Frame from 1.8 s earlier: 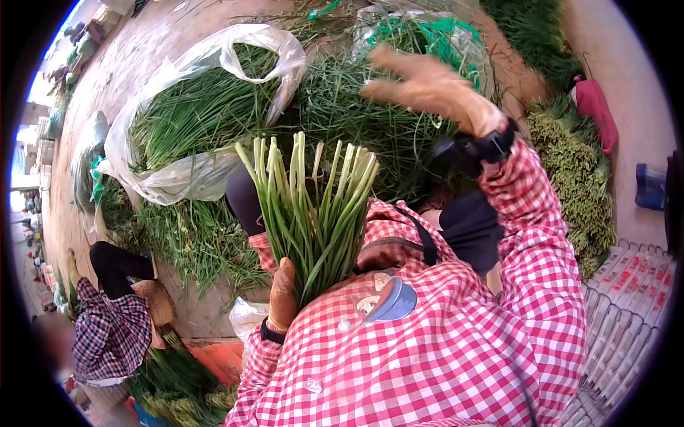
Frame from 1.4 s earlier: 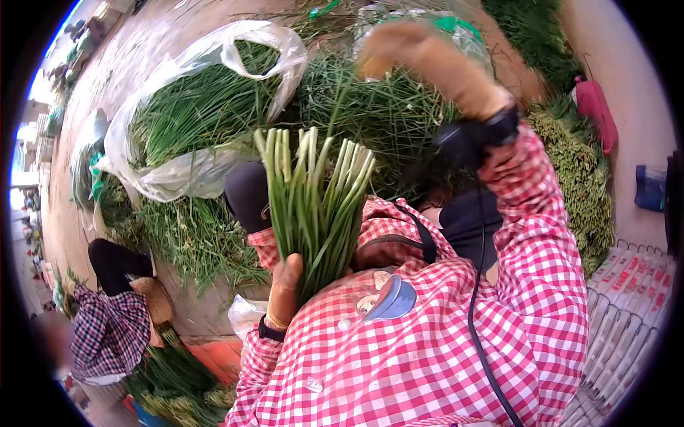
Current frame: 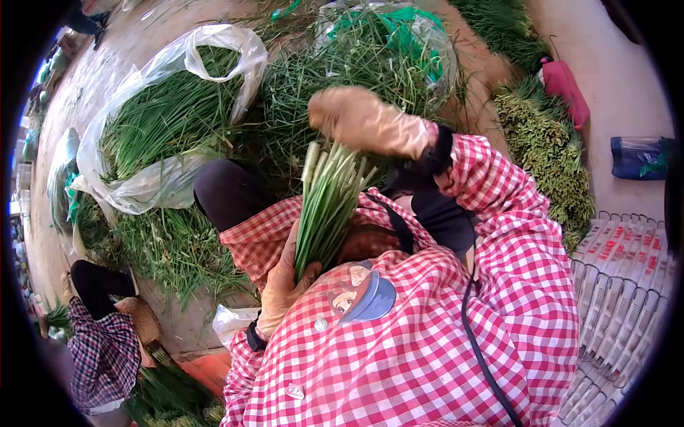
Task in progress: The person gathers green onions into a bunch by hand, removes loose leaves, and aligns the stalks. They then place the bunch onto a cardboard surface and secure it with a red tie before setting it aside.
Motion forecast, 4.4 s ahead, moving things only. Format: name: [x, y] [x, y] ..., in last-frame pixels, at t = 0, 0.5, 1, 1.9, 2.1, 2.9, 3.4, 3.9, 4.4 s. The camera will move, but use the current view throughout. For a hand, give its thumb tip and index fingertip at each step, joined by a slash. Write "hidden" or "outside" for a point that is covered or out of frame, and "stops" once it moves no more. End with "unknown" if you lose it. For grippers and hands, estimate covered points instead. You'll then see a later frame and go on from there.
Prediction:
bunch of trimmed green onions: [326, 211] [320, 223] [290, 220] [281, 215] [287, 215] [302, 218] [292, 220] [271, 220] [286, 219]
left hand: [317, 264]/[298, 222] [316, 262]/[298, 222] [263, 248]/[279, 242] [253, 242]/[271, 233] [256, 243]/[273, 233] [276, 263]/[277, 243] [258, 249]/[274, 237] [250, 253]/[263, 238] [261, 247]/[284, 234]
right hand: [315, 118]/[319, 112] [324, 194]/[334, 175] [391, 61]/[364, 97] [407, 151]/[382, 152] [350, 143]/[347, 122] [321, 122]/[314, 95] [324, 76]/[312, 70] [317, 196]/[303, 166] [368, 80]/[372, 68]

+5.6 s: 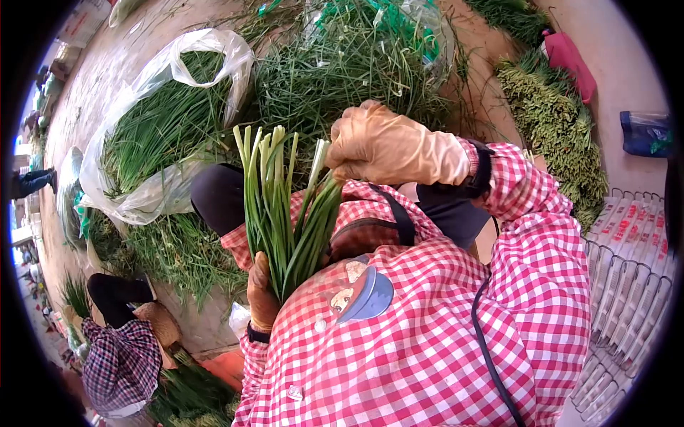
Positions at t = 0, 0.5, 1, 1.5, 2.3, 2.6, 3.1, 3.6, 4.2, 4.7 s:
bunch of trimmed green onions: [286, 219] [287, 219] [286, 217] [283, 220] [270, 186] [312, 96] [293, 166] [73, 126] outside [513, 129]
left hand: [252, 255]/[275, 240] [252, 250]/[285, 221] [253, 244]/[287, 218] [254, 248]/[285, 225] [271, 206]/[261, 179] [332, 196]/[307, 131] [211, 112]/[253, 64] unknown
right hand: [341, 176]/[336, 159] outside [403, 36]/[355, 25] [328, 170]/[332, 164] [283, 211]/[273, 188] [288, 95]/[284, 96] [313, 196]/[298, 208] [397, 79]/[395, 64] [255, 55]/outside [529, 181]/[525, 143]

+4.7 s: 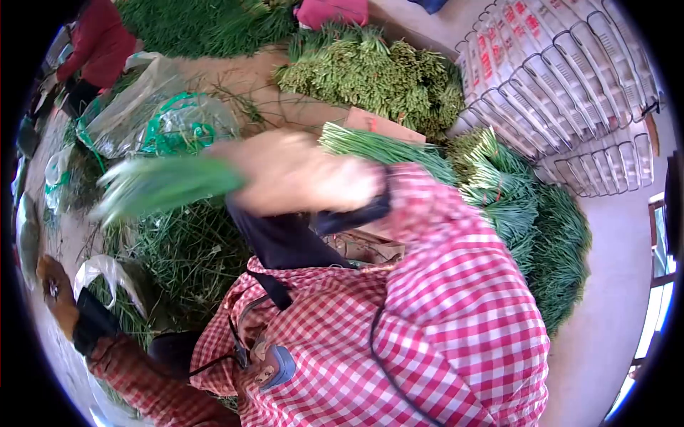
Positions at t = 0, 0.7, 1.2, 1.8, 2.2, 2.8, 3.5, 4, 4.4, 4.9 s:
bunch of trimmed green onions: [198, 179] [375, 164] [391, 153] hidden hidden hidden hidden hidden hidden [253, 231]
thick bunch of untrimmed green onions: hidden hidden hidden hidden hidden [122, 370] [88, 359] [81, 353] [64, 352] hidden
left hand: [44, 273]/[43, 258] [98, 345]/[92, 332] outside [168, 420]/[165, 413] [154, 408]/[152, 401] [161, 403]/[161, 395] [103, 377]/[103, 390] [92, 361]/[85, 359] [105, 350]/[94, 349] [94, 373]/[89, 368]
right hand: [252, 187]/[228, 166] [383, 166]/[392, 135] [377, 150]/[376, 127] [118, 377]/[110, 384] [136, 397]/[120, 398] [144, 397]/[138, 396] [86, 369]/[80, 363] [78, 363]/[71, 353] unknown

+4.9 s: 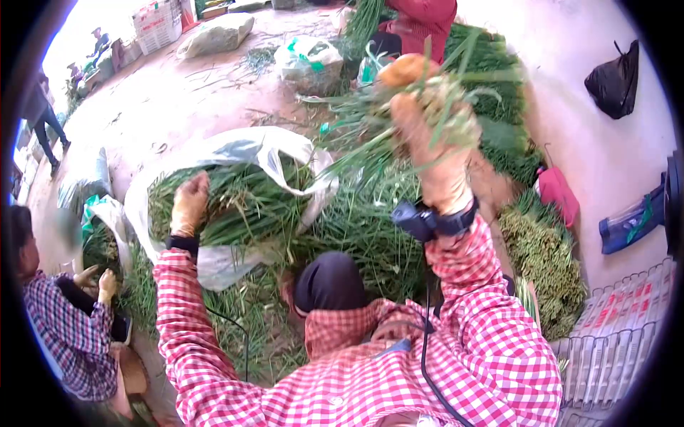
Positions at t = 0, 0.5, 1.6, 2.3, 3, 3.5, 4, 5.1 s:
thick bunch of untrimmed green onions: [401, 128] [392, 312] [382, 315] [403, 317] [364, 323] [364, 326] [359, 323] [364, 325]
left hand: [209, 183]/[206, 172] [363, 319]/[370, 302] [369, 351]/[362, 341] [392, 354]/[383, 342] [336, 370]/[344, 354] [337, 360]/[345, 350] [327, 367]/[332, 361] [337, 368]/[346, 364]
right hand: [407, 96]/[401, 73] [442, 237]/[410, 230] [410, 316]/[397, 283] [446, 235]/[441, 228] [429, 298]/[424, 293] [429, 288]/[426, 272] [442, 265]/[439, 255] [434, 332]/[425, 329]

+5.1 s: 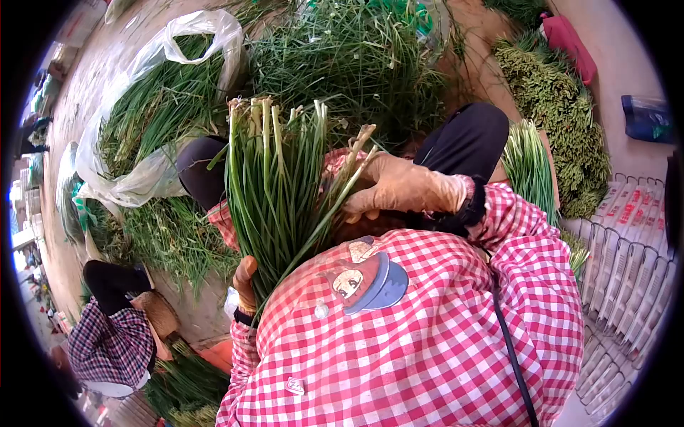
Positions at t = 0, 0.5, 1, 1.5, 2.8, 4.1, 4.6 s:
thick bunch of untrimmed green onions: [278, 197] [276, 192] [252, 198] [243, 200] [279, 191] [284, 189] [299, 188]
left hand: [246, 261]/[261, 253] [235, 245]/[255, 234] [227, 258]/[250, 243] [227, 271]/[237, 256] [245, 255]/[260, 242] [255, 272]/[262, 247] [262, 272]/[266, 240]
right hand: [344, 207]/[335, 201] [378, 108]/[378, 110] [325, 175]/[333, 171] [298, 140]/[309, 119] [407, 14]/[407, 0] [340, 188]/[340, 168] [385, 87]/[377, 91]

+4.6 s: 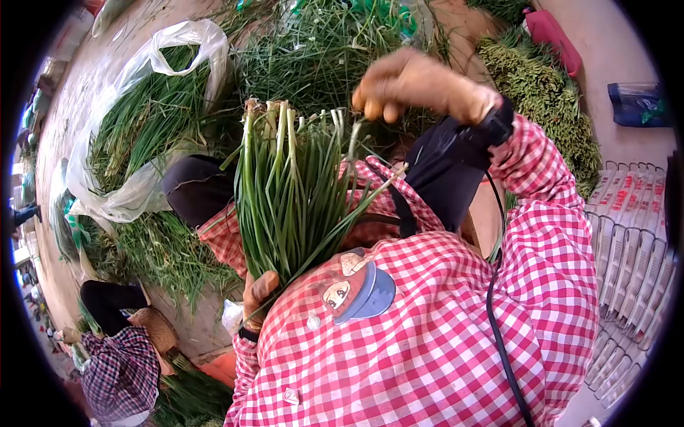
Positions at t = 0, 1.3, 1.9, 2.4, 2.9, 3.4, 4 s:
thick bunch of untrimmed green onions: [289, 197] [275, 195] [293, 189] [287, 184] [283, 156] [251, 167] [226, 193]
left hand: [257, 283]/[259, 251] [259, 275]/[259, 253] [290, 273]/[285, 254] [268, 273]/[268, 247] [300, 233]/[271, 181] [261, 241]/[258, 200] [248, 256]/[251, 231]
right hand: [369, 91]/[362, 96] [340, 170]/[343, 168] [376, 31]/[364, 13] [370, 1]/outside [286, 185]/[262, 153] [252, 138]/[222, 138] [286, 108]/[303, 46]

